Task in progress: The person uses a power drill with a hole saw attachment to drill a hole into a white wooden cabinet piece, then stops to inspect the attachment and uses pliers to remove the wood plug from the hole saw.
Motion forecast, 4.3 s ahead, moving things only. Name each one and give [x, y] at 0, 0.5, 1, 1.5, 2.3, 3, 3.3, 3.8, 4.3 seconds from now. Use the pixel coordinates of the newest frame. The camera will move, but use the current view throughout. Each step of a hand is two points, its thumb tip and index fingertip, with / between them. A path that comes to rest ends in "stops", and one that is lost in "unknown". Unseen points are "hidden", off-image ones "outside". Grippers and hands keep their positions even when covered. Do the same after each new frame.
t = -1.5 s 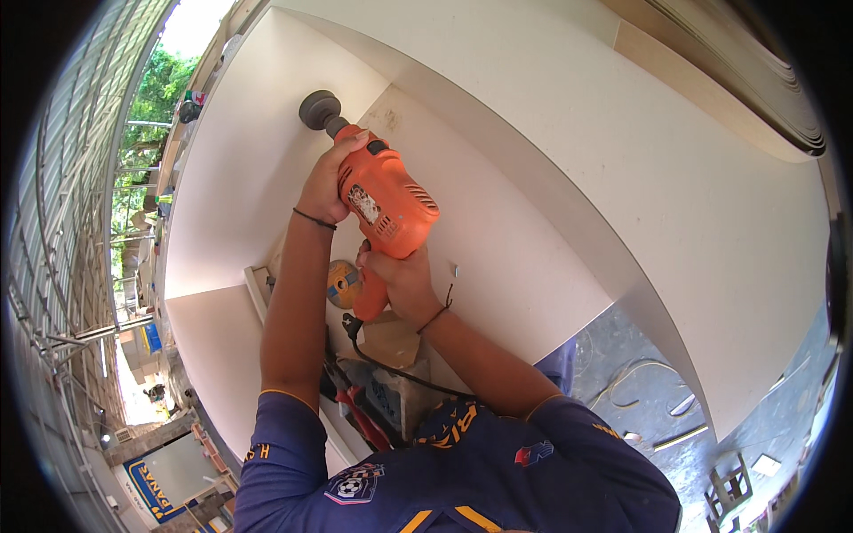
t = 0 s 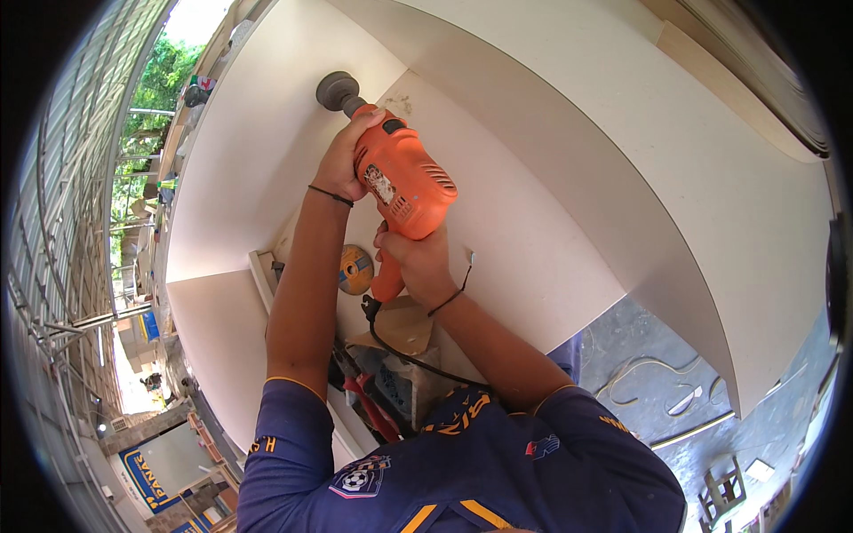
orange power drill with hole saw: [399, 175] [400, 175] [399, 175] [397, 173] [406, 164] [416, 161] stops
left hand: [376, 111]/[393, 119] [377, 110]/[394, 119] [377, 109]/[392, 118] [377, 109]/[392, 115] [388, 103]/[402, 109] [403, 98]/[409, 107] [406, 98]/[409, 108] [414, 99]/[418, 109] [414, 102]/[418, 113]
right hand: [383, 234]/[388, 207] [382, 235]/[388, 208] [379, 235]/[392, 205] [383, 231]/[391, 201] [391, 230]/[397, 201] [409, 221]/[407, 192] stops

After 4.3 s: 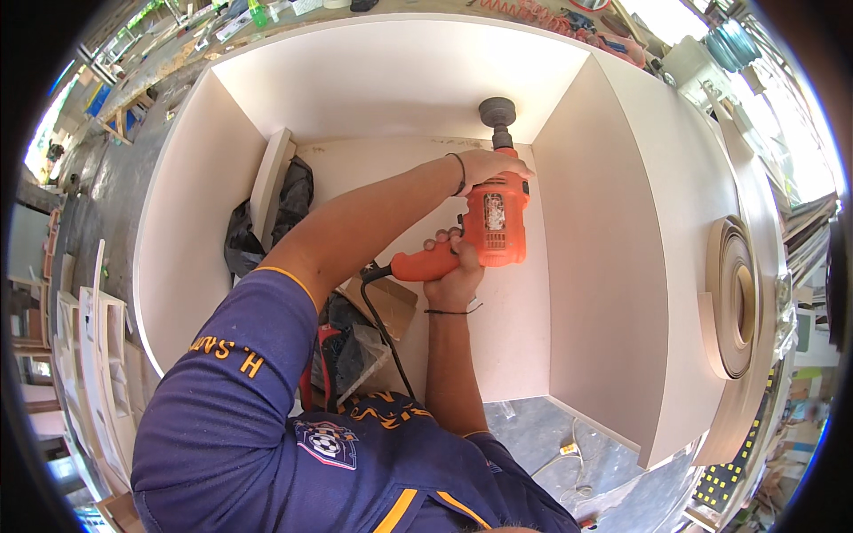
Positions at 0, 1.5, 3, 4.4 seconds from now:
left hand: [533, 177]/[520, 182] [525, 173]/[516, 182] [522, 158]/[513, 168] [523, 170]/[514, 177]

